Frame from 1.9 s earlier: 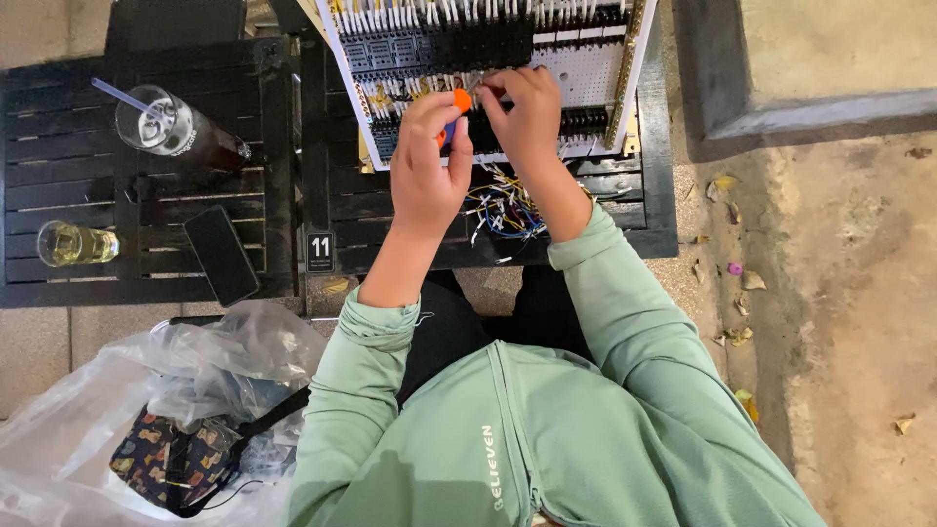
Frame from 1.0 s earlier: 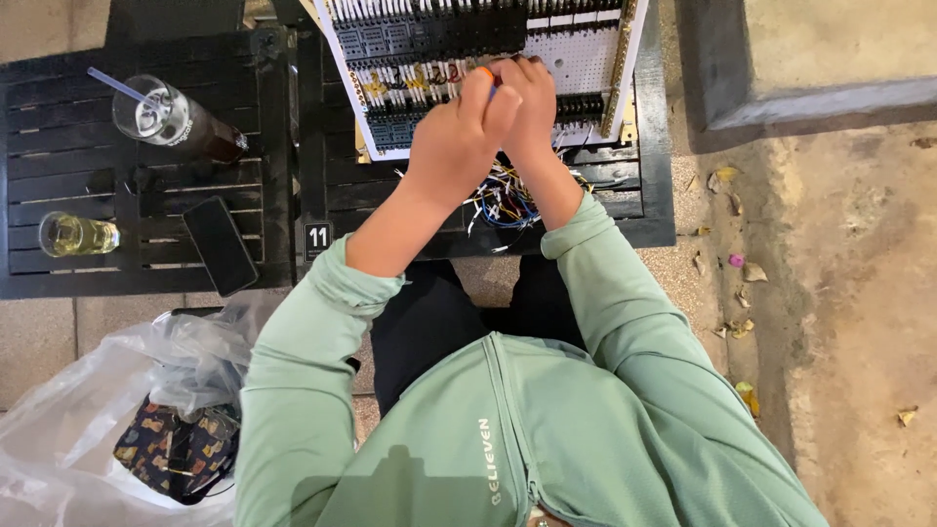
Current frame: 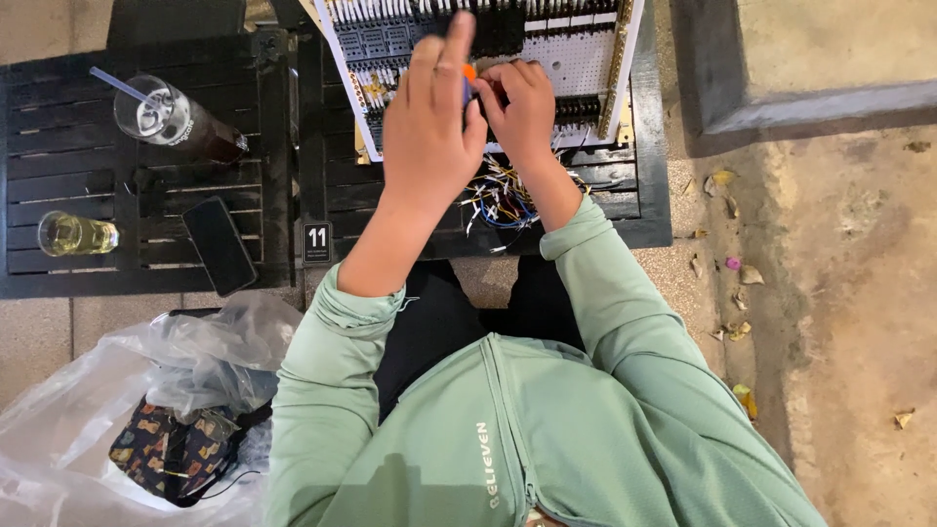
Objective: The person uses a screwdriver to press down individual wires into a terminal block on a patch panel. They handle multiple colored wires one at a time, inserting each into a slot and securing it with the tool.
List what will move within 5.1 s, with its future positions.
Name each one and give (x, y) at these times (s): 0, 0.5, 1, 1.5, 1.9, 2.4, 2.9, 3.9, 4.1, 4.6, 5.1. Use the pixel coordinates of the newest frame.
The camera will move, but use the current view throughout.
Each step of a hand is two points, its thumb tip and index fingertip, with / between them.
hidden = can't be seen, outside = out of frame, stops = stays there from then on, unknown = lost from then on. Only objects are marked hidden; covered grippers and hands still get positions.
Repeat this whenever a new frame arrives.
orange and blue screwdriver: (468, 79) (468, 99) (472, 137) (478, 142) (475, 139) (478, 138) (475, 137) (472, 137) (471, 135) (449, 181) (428, 106)
short yellow jumper wire: hidden (484, 75) (488, 70) (487, 74) (486, 75) (488, 74) (488, 73) (489, 72) (492, 72) (512, 71) (563, 167)
left hand: (465, 91)/(464, 25) (474, 119)/(458, 98) (482, 161)/(477, 154) (484, 174)/(491, 155) (482, 162)/(478, 136) (492, 152)/(476, 137) (489, 162)/(477, 143) (489, 160)/(451, 121) (487, 162)/(459, 125) (446, 208)/(439, 193) (427, 128)/(409, 116)
right hand: (479, 78)/(485, 81) (501, 80)/(496, 83) (500, 74)/(498, 73) (486, 87)/(489, 71) (493, 88)/(486, 76) (492, 88)/(485, 78) (493, 87)/(487, 77) (483, 85)/(487, 69) (486, 85)/(485, 67) (515, 67)/(513, 55) (552, 172)/(549, 165)

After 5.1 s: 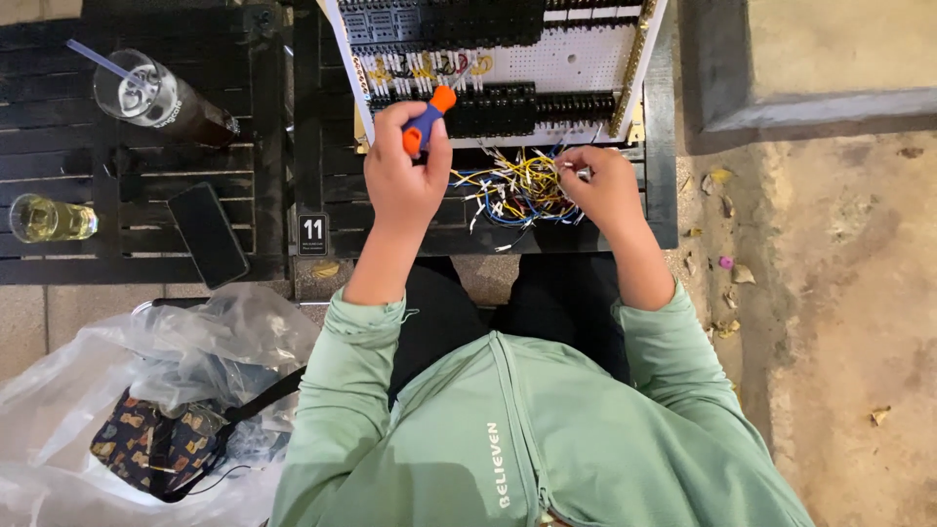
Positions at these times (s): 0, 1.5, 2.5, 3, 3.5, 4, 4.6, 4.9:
orange and blue screwdriver: (441, 101) (479, 74) (474, 72) (477, 73) (465, 95) (464, 133) (476, 135) (478, 126)
left hand: (439, 125)/(421, 111) (471, 71)/(474, 94) (489, 82)/(460, 48) (489, 77)/(471, 33) (475, 129)/(476, 106) (471, 163)/(468, 150) (482, 163)/(475, 143) (495, 150)/(478, 129)
right hand: (561, 171)/(558, 164) (484, 71)/(485, 74) (485, 71)/(486, 72) (479, 75)/(482, 75) (500, 65)/(496, 64) (502, 65)/(499, 68) (488, 80)/(492, 76) (486, 78)/(495, 70)

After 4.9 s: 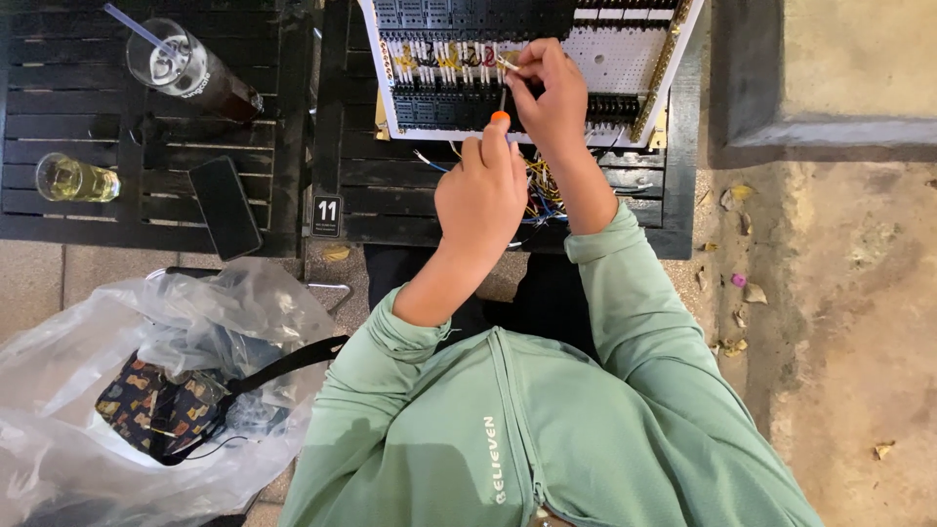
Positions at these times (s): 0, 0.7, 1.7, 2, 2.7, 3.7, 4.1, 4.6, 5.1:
orange and blue screwdriver: (501, 120) (498, 122) (498, 116) (492, 138) (493, 120) (498, 133) (499, 123) (501, 133) (473, 67)
short yellow jumper wire: (511, 62) (511, 60) (508, 60) (508, 60) (510, 59) (510, 59) (512, 59) (573, 124) hidden
left hand: (516, 145)/(500, 122) (499, 151)/(498, 123) (481, 156)/(499, 113) (503, 144)/(493, 140) (496, 142)/(497, 143) (498, 162)/(492, 95) (510, 148)/(508, 128) (510, 170)/(511, 149) (481, 89)/(474, 68)
right hand: (513, 73)/(522, 65) (513, 73)/(526, 71) (509, 74)/(522, 71) (510, 71)/(523, 69) (515, 73)/(524, 71) (507, 69)/(522, 71) (508, 70)/(522, 62) (565, 125)/(563, 118) (563, 162)/(558, 138)

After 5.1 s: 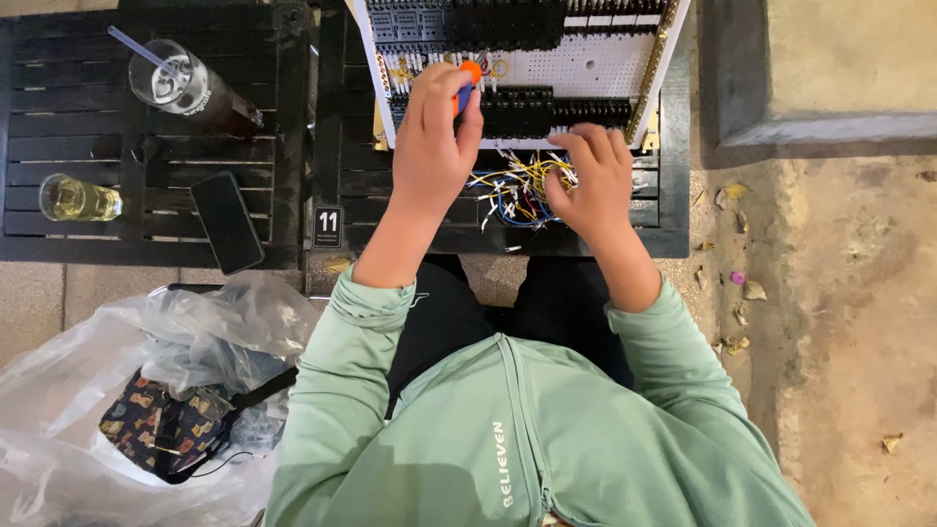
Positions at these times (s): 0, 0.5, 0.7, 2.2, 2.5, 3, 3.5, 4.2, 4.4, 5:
orange and blue screwdriver: (468, 76) (484, 53) (484, 64) (492, 82) (488, 66) (498, 73) (482, 73) (486, 61) (487, 57) (462, 132)
left hand: (477, 97)/(469, 78) (479, 68)/(491, 53) (511, 71)/(490, 62) (511, 117)/(474, 70) (489, 61)/(469, 61) (480, 58)/(479, 50) (499, 73)/(470, 49) (494, 63)/outside (506, 47)/outside (462, 153)/(456, 138)
right hand: (559, 165)/(553, 142) (492, 68)/(496, 71) (509, 73)/(504, 85) (498, 71)/(497, 73) (492, 67)/(496, 79) (498, 75)/(496, 75) (493, 73)/(497, 78) (505, 77)/(508, 96) (506, 89)/(494, 72) (513, 60)/(502, 57)

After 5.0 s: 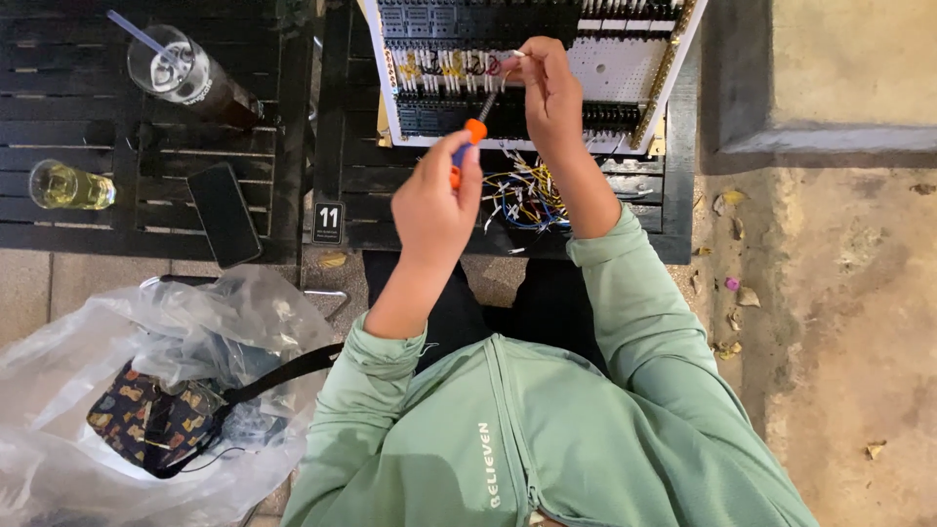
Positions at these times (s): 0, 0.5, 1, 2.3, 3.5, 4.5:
orange and blue screwdriver: (473, 133) (487, 139) (500, 120) (496, 130) (492, 142) (490, 130)
short yellow jumper wire: (511, 60) (518, 73) (516, 76) stops
left hand: (473, 155)/(467, 139) (498, 166)/(486, 148) (504, 147)/(506, 115) (489, 156)/(479, 127) (497, 166)/(488, 145) (489, 164)/(495, 151)
right hand: (527, 62)/(515, 58) (512, 81)/(510, 40) stops

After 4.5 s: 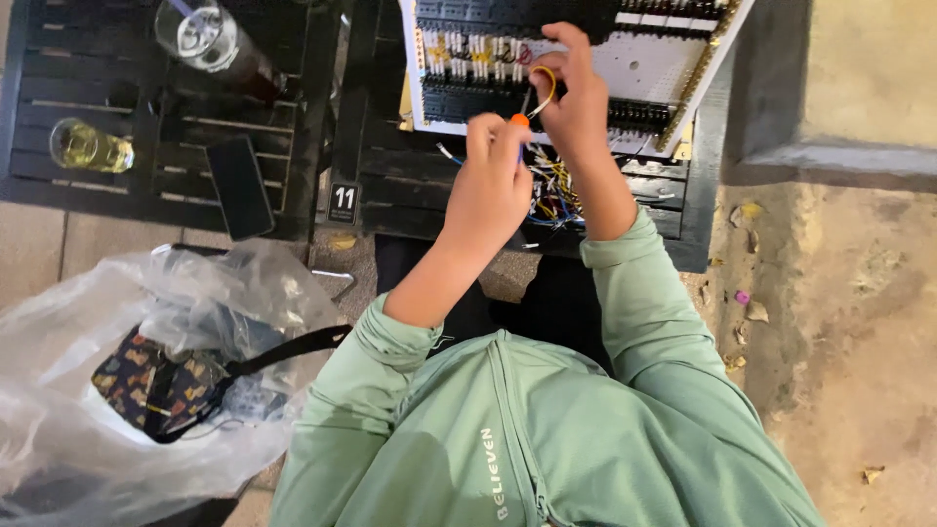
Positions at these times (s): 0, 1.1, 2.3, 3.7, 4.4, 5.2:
orange and blue screwdriver: (520, 124) (511, 137) (529, 80) (535, 52) (472, 95) (508, 127)
short yellow jumper wire: (545, 78) (599, 128) hidden hidden hidden hidden
left hand: (515, 159)/(523, 146) (505, 174)/(493, 151) (517, 97)/(549, 84) (526, 61)/(527, 28) (471, 108)/(466, 72) (513, 157)/(509, 127)
right hand: (540, 73)/(546, 35) (608, 150)/(616, 140) (527, 70)/(520, 70) (520, 58)/(523, 72) (548, 62)/(542, 56) (529, 71)/(531, 38)

